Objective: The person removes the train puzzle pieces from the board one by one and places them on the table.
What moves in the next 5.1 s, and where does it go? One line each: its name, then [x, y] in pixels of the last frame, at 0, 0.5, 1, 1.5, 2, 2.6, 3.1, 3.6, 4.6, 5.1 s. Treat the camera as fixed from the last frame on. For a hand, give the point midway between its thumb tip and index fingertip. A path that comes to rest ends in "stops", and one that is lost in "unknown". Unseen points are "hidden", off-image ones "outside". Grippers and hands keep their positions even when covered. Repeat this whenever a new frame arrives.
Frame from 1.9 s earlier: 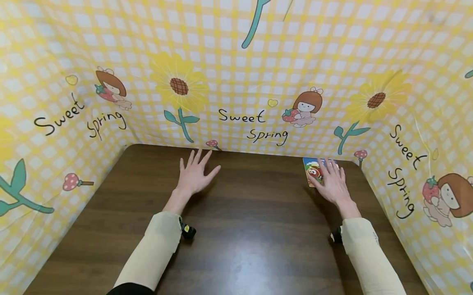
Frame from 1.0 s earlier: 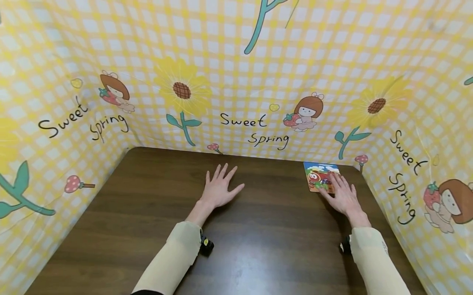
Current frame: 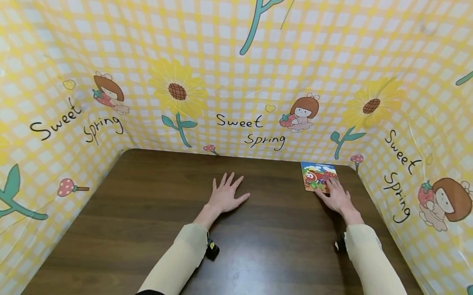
colorful train puzzle board: [320, 177] [319, 177] [318, 179] [310, 182] [299, 185] [281, 188] [278, 190] [272, 190] [254, 188] [249, 188]
red and white puzzle piece: [329, 173] [328, 173] [326, 175] [319, 177] [308, 179] [291, 182] [287, 184] [282, 183] [265, 182] [259, 181]
blue sky puzzle piece: [319, 170] [318, 171] [316, 173] [308, 175] [297, 177] [281, 180] [277, 182] [272, 181] [254, 180] [249, 179]
right hand: [312, 183] [316, 180] [315, 182] [306, 183] [296, 187] [280, 192] [278, 195] [274, 192] unknown

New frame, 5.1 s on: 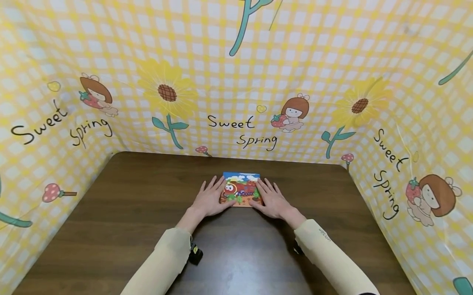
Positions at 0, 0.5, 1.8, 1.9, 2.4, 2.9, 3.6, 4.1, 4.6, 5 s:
colorful train puzzle board: [242, 189] [240, 189] [222, 192] [222, 192] [218, 193] stops
red and white puzzle piece: [252, 182] [251, 182] [233, 184] stops
blue sky puzzle piece: [242, 180] [240, 180] [223, 182] [222, 182] stops
right hand: [245, 190] [243, 190] [226, 193] [225, 193] unknown

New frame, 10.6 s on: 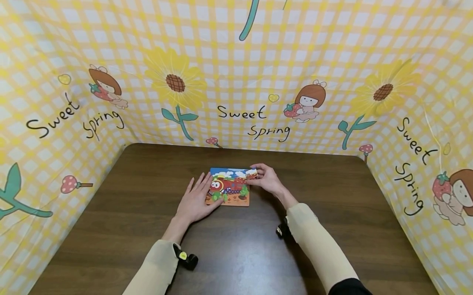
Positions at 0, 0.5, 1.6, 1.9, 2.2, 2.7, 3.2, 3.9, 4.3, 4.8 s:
red and white puzzle piece: [251, 175] [256, 176] [284, 177] [290, 178] [296, 178] [291, 178] stops
right hand: [241, 173] [244, 176] [273, 177] [279, 177] [284, 178] [281, 177] [281, 178] [263, 169] [245, 169] [230, 174]

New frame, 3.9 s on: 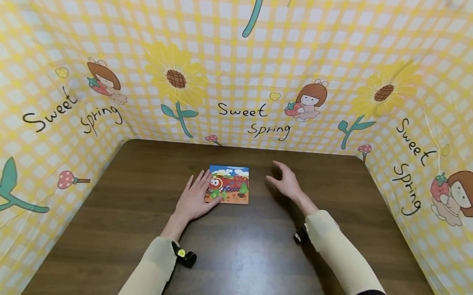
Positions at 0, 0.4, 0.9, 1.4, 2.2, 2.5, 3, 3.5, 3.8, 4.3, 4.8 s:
right hand: [262, 168] [244, 168] [229, 172] [228, 173] [224, 173] [223, 172] [223, 171] [222, 171] [222, 170] [223, 171] [230, 166]

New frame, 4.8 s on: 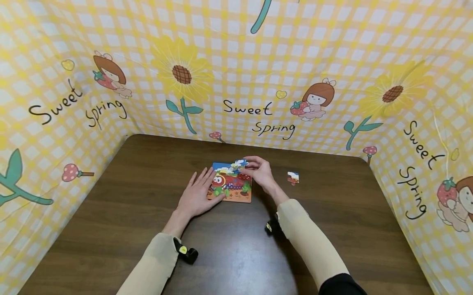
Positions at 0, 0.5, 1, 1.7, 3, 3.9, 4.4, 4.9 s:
blue sky puzzle piece: [239, 166] [256, 168] [268, 170] [276, 172] stops
right hand: [234, 164] [251, 167] [262, 168] [270, 171] [274, 174] [268, 168] [249, 171] [227, 167]

